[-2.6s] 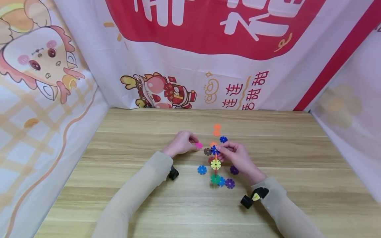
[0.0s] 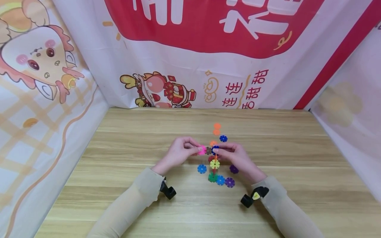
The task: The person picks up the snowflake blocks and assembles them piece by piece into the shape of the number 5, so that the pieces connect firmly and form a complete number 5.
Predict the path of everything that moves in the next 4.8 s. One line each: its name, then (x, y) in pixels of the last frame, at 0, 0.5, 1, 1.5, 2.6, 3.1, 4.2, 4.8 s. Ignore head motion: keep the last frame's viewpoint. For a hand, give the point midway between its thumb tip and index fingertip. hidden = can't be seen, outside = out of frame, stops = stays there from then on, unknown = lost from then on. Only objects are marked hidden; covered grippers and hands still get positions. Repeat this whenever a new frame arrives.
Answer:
light blue snowflake block: (202, 169) (202, 169) (202, 169) (202, 169) (202, 169) (203, 168) (197, 152) (195, 149)
left hand: (198, 148) (198, 148) (199, 149) (199, 146) (202, 166) (201, 168) (194, 153) (193, 150)

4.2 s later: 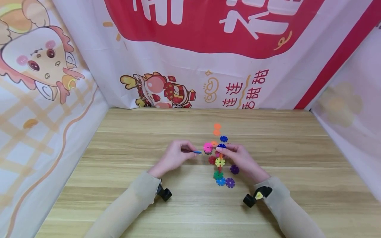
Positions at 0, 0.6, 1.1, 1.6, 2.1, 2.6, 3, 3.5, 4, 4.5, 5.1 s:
multicolored snowflake block chain: (220, 162) (217, 165) (216, 165) (214, 170) (214, 171) (218, 171) (220, 169) (225, 165) (229, 163) stops
pink snowflake block: (208, 147) (206, 149) (204, 150) (205, 153) (206, 153) (206, 154) (208, 152) (213, 148) (217, 145) stops
light blue snowflake block: (197, 152) (195, 149) (197, 150) (197, 151) (199, 153) (200, 153) (202, 152) (206, 147) (210, 145) stops
left hand: (195, 154) (193, 150) (195, 151) (194, 153) (195, 154) (196, 155) (199, 153) (199, 150) (205, 150) (206, 151) (203, 148)
right hand: (214, 149) (212, 152) (209, 150) (203, 154) (202, 154) (202, 155) (204, 153) (209, 149) (215, 146) stops

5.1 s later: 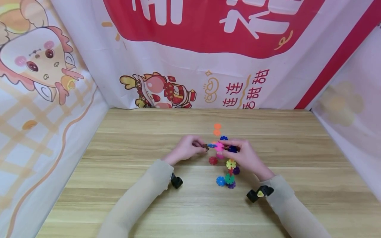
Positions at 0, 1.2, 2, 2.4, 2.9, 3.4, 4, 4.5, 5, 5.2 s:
multicolored snowflake block chain: (231, 164) (230, 166) (224, 171) (225, 170) (225, 169) (223, 163) (221, 155) (219, 138) (205, 132) (202, 132)
pink snowflake block: (219, 147) (218, 150) (215, 152) (215, 151) (215, 149) (212, 148) (207, 144) (202, 143) (191, 142) (188, 142)
light blue snowflake block: (212, 146) (210, 149) (209, 152) (210, 152) (208, 151) (206, 149) (201, 147) (198, 148) (190, 149) (187, 149)
brown snowflake block: (205, 147) (201, 149) (203, 151) (204, 152) (204, 151) (199, 150) (194, 149) (193, 153) (189, 156) (186, 156)
left hand: (203, 149) (199, 147) (200, 150) (201, 151) (200, 151) (196, 149) (191, 147) (190, 152) (185, 153) (182, 153)
right hand: (216, 146) (214, 149) (209, 152) (209, 153) (208, 152) (208, 146) (215, 152) (210, 138) (197, 133) (194, 133)

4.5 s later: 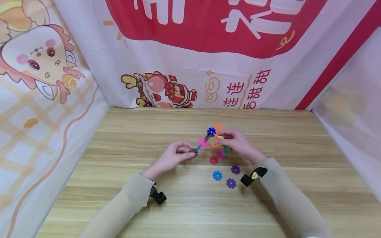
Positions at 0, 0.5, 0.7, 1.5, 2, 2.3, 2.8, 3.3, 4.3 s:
multicolored snowflake block chain: (220, 138) (206, 131) (203, 132) (191, 135) stops
pink snowflake block: (203, 142) (192, 142) (189, 142) (179, 144) (178, 145) (177, 145) (177, 145) stops
light blue snowflake block: (199, 147) (191, 149) (188, 148) (179, 150) (179, 151) (177, 151) (177, 149) stops
brown snowflake block: (194, 153) (190, 155) (187, 156) (180, 157) (179, 156) (177, 156) (177, 155) (177, 152) (178, 151)
left hand: (191, 152) (186, 153) (183, 152) (176, 154) (177, 155) (175, 156) (175, 155) stops
right hand: (211, 138) (198, 132) (195, 133) (183, 135) (183, 134) (185, 135) (197, 138) (211, 165) (214, 176)

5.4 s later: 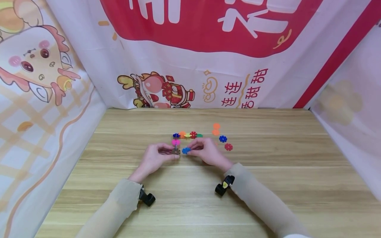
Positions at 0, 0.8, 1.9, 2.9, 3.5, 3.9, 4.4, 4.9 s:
red snowflake block: (212, 160) (212, 160) (212, 160) (212, 160) (212, 160) (211, 161) (200, 153) (191, 151)
right hand: (185, 151) (180, 152) (180, 152) (179, 152) (199, 147) (207, 161) (197, 151) (189, 148)

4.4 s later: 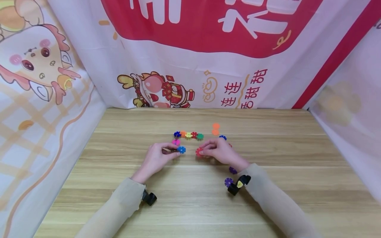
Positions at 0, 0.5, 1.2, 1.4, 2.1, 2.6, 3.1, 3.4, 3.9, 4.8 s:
multicolored snowflake block chain: (189, 135) (189, 134) (193, 136) (192, 136) (192, 135) (192, 136) (191, 135) (191, 136) (181, 135) (171, 136)
pink snowflake block: (176, 142) (176, 142) (179, 142) (179, 142) (178, 141) (179, 142) (178, 141) (177, 142) (174, 147) (175, 157)
light blue snowflake block: hidden hidden (177, 145) (177, 144) (176, 144) (177, 145) hidden hidden hidden (181, 158)
red snowflake block: (199, 152) (191, 150) (187, 153) (187, 154) (187, 153) (187, 155) (187, 152) (187, 153) (188, 150) (190, 145)
left hand: (177, 151) (177, 151) (178, 151) (177, 151) (177, 152) (178, 153) (178, 151) (177, 152) (177, 158) (185, 143)
right hand: (197, 150) (189, 147) (185, 149) (185, 150) (185, 150) (185, 151) (184, 149) (185, 151) (187, 148) (188, 142)

